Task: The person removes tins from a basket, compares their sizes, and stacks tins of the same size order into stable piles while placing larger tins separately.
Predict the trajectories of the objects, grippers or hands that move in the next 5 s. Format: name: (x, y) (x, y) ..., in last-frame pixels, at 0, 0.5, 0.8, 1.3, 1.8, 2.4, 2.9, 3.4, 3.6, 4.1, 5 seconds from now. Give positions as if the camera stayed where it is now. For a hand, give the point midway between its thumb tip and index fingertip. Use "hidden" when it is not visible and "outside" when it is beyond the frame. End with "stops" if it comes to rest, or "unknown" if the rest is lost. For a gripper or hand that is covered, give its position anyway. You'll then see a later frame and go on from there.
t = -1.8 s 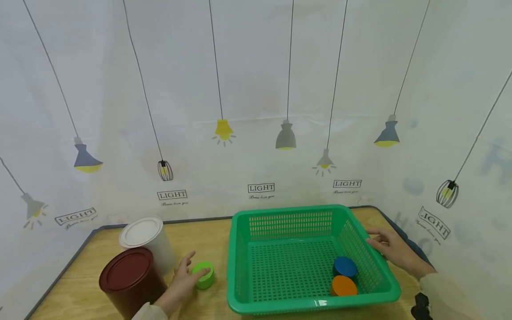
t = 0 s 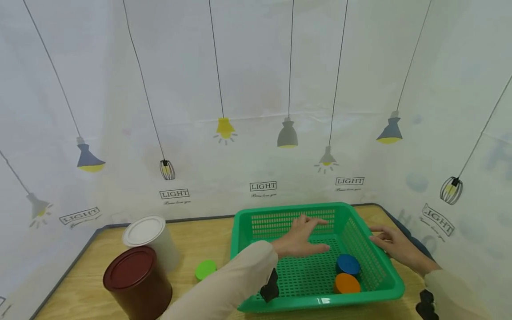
blue round tin: (348, 266) (348, 266) (348, 266) (348, 266) (348, 266) (349, 264) (344, 264) (338, 264) (332, 264) (321, 266) (311, 249)
left hand: (326, 232) (318, 219) (316, 226) (333, 230) (344, 244) (352, 257) (344, 258) (339, 258) (335, 259) (316, 257) (316, 246)

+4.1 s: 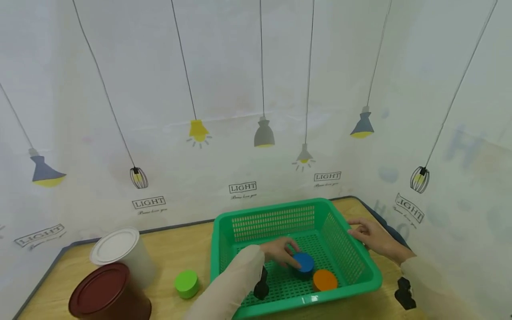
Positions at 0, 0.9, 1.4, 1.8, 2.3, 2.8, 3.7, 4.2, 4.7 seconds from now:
blue round tin: (303, 264) (293, 248) (281, 239) (238, 242) (189, 251) (183, 271) stops
left hand: (298, 255) (297, 245) (285, 236) (246, 238) (200, 244) (192, 261) (192, 264) (192, 262) (186, 232)

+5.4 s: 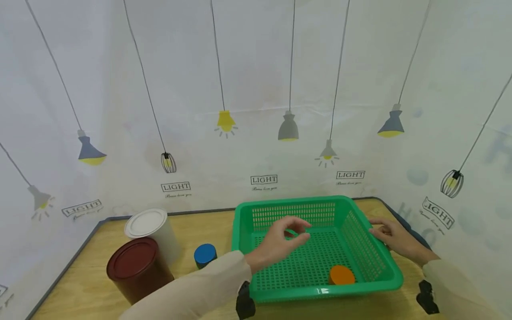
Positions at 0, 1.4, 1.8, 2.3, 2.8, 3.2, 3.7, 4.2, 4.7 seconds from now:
orange round tin: (342, 276) (342, 276) (342, 276) (342, 277) (335, 274) (324, 264) (310, 254) (308, 252) (295, 230)
left hand: (308, 225) (333, 252) (336, 262) (337, 268) (332, 267) (325, 257) (313, 249) (310, 246) (299, 228)

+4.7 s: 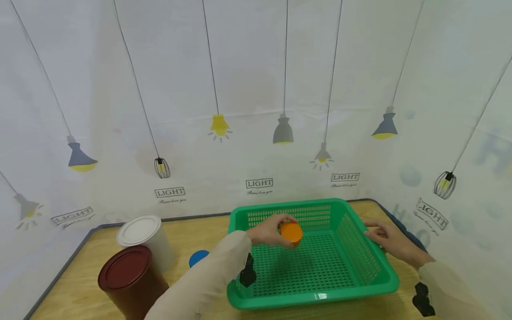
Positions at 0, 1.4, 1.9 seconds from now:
orange round tin: (291, 234) (192, 237) (195, 252)
left hand: (295, 231) (201, 228) (203, 243)

